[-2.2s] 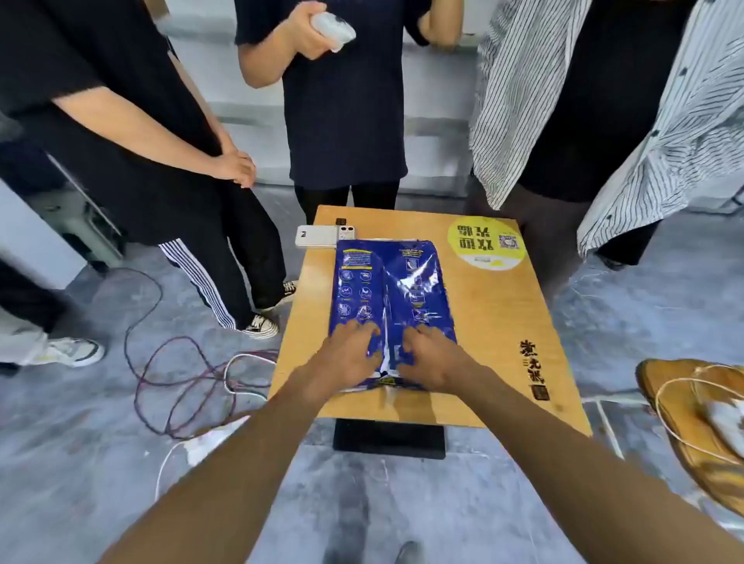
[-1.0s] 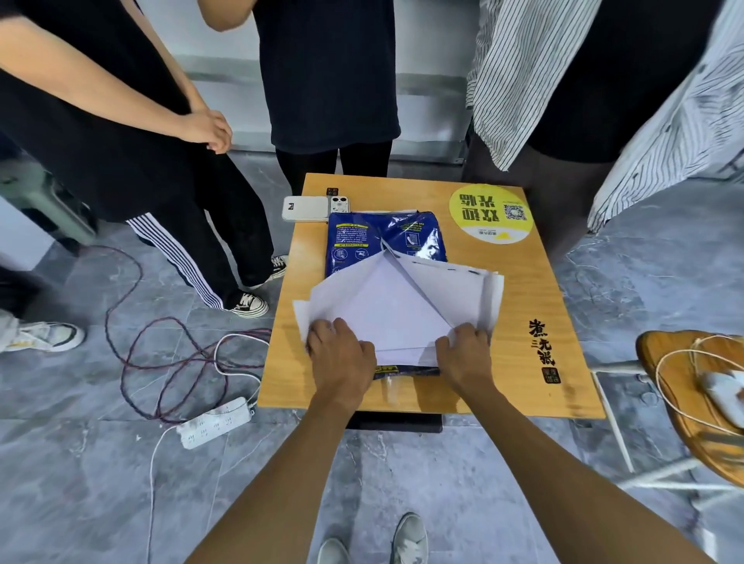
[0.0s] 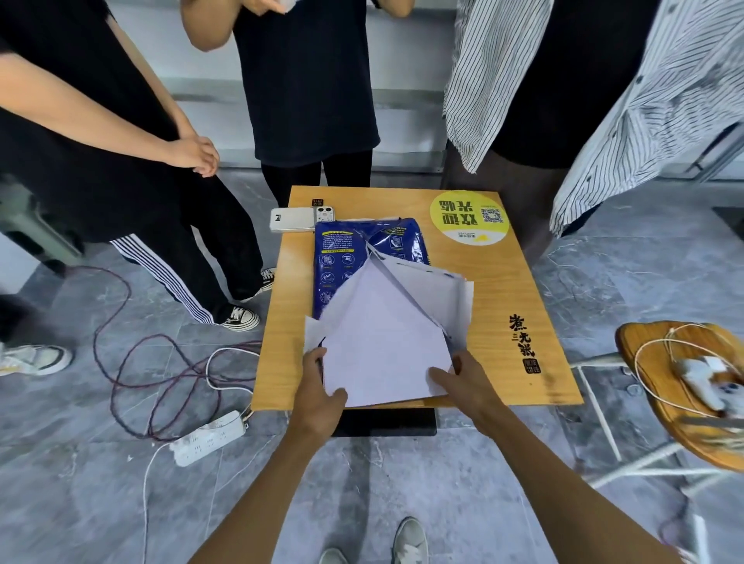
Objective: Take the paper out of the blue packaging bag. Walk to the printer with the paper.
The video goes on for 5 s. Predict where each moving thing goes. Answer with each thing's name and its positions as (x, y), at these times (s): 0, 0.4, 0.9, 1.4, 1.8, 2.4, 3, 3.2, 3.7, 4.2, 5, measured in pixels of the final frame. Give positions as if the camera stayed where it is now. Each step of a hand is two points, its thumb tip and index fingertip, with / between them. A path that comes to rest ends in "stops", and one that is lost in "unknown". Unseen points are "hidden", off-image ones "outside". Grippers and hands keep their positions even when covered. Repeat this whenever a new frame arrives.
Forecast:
stack of white paper: (384, 335) (381, 363) (388, 402) (457, 505) (285, 543) hidden hidden hidden hidden hidden hidden
left hand: (339, 392)/(328, 351) (334, 388)/(322, 358) (345, 432)/(326, 381) (369, 518)/(362, 452) outside/(142, 494) unknown
right hand: (433, 371)/(441, 367) (431, 401)/(451, 380) (436, 422)/(446, 371) (520, 507)/(514, 432) (411, 473)/(398, 374) unknown

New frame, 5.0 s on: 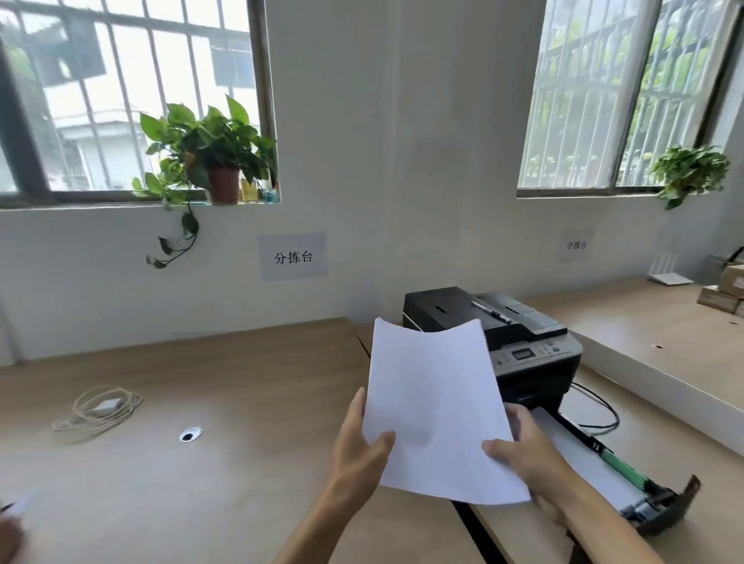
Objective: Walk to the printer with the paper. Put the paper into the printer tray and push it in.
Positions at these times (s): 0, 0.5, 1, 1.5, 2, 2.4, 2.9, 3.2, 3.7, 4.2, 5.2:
stack of white paper: (439, 410) (388, 345) (375, 418) (376, 434) (378, 460) (369, 399) (409, 333) (470, 318) (563, 347) (594, 382) (596, 454)
left hand: (390, 432)/(390, 388) (353, 393)/(347, 374) (342, 466)/(340, 453) (350, 493)/(344, 493) (348, 534)/(350, 521) (337, 450)/(339, 440) (376, 359)/(382, 350) (436, 348)/(429, 334) (528, 365)/(515, 358) (563, 396)/(546, 375) (571, 481)/(539, 462)
right hand: (481, 445)/(488, 412) (428, 376)/(428, 353) (406, 456)/(398, 434) (404, 484)/(399, 474) (399, 510)/(394, 499) (403, 431)/(398, 414) (444, 348)/(443, 328) (509, 333)/(501, 313) (610, 360)/(596, 336) (630, 396)/(617, 374) (633, 468)/(618, 445)

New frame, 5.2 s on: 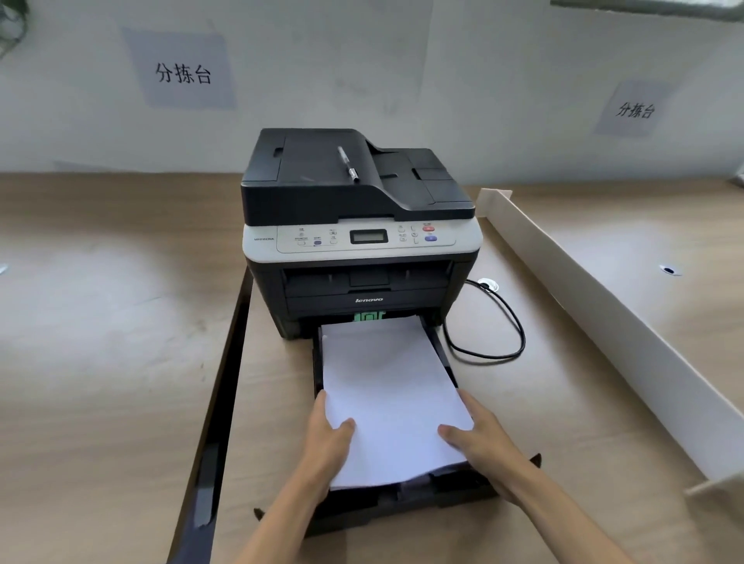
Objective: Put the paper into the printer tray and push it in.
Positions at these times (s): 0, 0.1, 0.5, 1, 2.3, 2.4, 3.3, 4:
black printer paper tray: (395, 436) (395, 436) (395, 436) (395, 436) (395, 436) (394, 418) (375, 351) (367, 326)
left hand: (348, 420)/(329, 386) (347, 414)/(322, 381) (354, 408)/(326, 372) (342, 436)/(318, 419) (334, 520)/(304, 458) (329, 533)/(290, 453) (316, 373)/(261, 333) (310, 325)/(264, 292)
right hand: (443, 427)/(437, 392) (439, 423)/(434, 387) (426, 417)/(441, 380) (431, 420)/(449, 391) (492, 456)/(499, 423) (497, 498)/(505, 431) (432, 361)/(467, 325) (418, 320)/(441, 291)

